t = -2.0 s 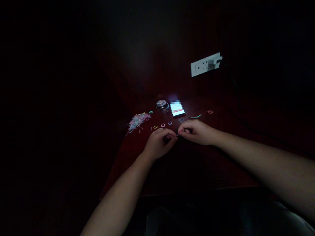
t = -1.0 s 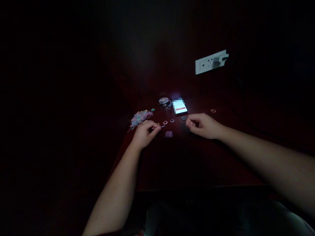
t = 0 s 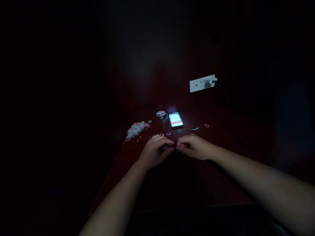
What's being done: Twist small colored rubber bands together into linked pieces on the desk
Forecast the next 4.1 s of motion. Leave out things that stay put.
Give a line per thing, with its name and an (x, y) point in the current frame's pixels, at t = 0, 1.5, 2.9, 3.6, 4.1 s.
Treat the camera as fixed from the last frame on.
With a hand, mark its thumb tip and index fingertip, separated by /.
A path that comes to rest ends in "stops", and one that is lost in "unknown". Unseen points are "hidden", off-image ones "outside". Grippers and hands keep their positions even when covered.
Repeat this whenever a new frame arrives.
small purple rubber band: (176, 146) (163, 148) hidden hidden hidden
small pale pink rubber band: (150, 138) hidden (148, 139) (150, 137) (180, 131)
left hand: (172, 149)/(174, 145) (162, 149)/(162, 148) (146, 141)/(150, 139) (150, 137)/(149, 137) (174, 131)/(173, 129)
right hand: (178, 149)/(180, 151) (180, 147)/(179, 148) (180, 145)/(176, 143) (180, 144)/(176, 142) (183, 135)/(179, 133)

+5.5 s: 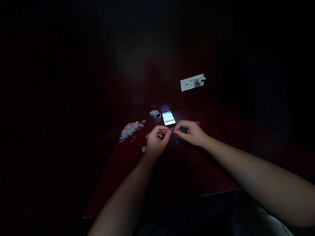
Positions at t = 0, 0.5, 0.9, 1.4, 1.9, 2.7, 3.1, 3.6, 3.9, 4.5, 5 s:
small pale pink rubber band: (172, 130) (176, 128) (174, 132) (175, 134) stops
left hand: (170, 132)/(168, 130) (171, 133)/(168, 130) (171, 134)/(167, 131) (171, 134)/(167, 132) (171, 135)/(169, 132) (174, 138)/(173, 134) (172, 137)/(172, 137) (173, 138)/(172, 137) (174, 139)/(173, 137) (176, 140)/(175, 138) (174, 139)/(173, 139)
right hand: (175, 132)/(175, 133) (180, 126)/(181, 127) (188, 120)/(189, 121) (178, 134)/(178, 133) stops

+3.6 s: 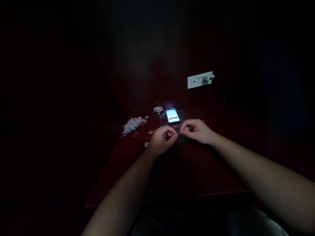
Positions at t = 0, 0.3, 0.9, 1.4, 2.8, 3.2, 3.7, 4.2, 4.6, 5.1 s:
small pale pink rubber band: (179, 134) (178, 133) (179, 134) (179, 133) (178, 133) (182, 125) (177, 131) (178, 132) stops
right hand: (180, 133)/(181, 133) (180, 132)/(181, 132) (180, 133)/(182, 133) (180, 133)/(182, 134) (179, 131)/(181, 133) (184, 124)/(186, 126) (180, 130)/(181, 130) (179, 131)/(180, 132) (181, 130)/(182, 131) (180, 135)/(181, 135)

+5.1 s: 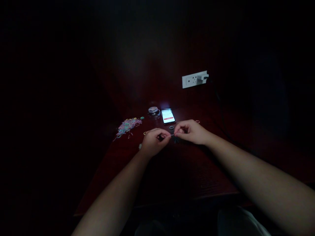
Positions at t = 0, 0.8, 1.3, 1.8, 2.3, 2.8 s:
small pale pink rubber band: (173, 135) (190, 132) (191, 129) (187, 134) (186, 136) hidden
right hand: (174, 136)/(175, 136) (193, 130)/(192, 131) (193, 126)/(192, 129) (194, 134)/(186, 135) (191, 129)/(189, 131) (188, 135)/(188, 132)

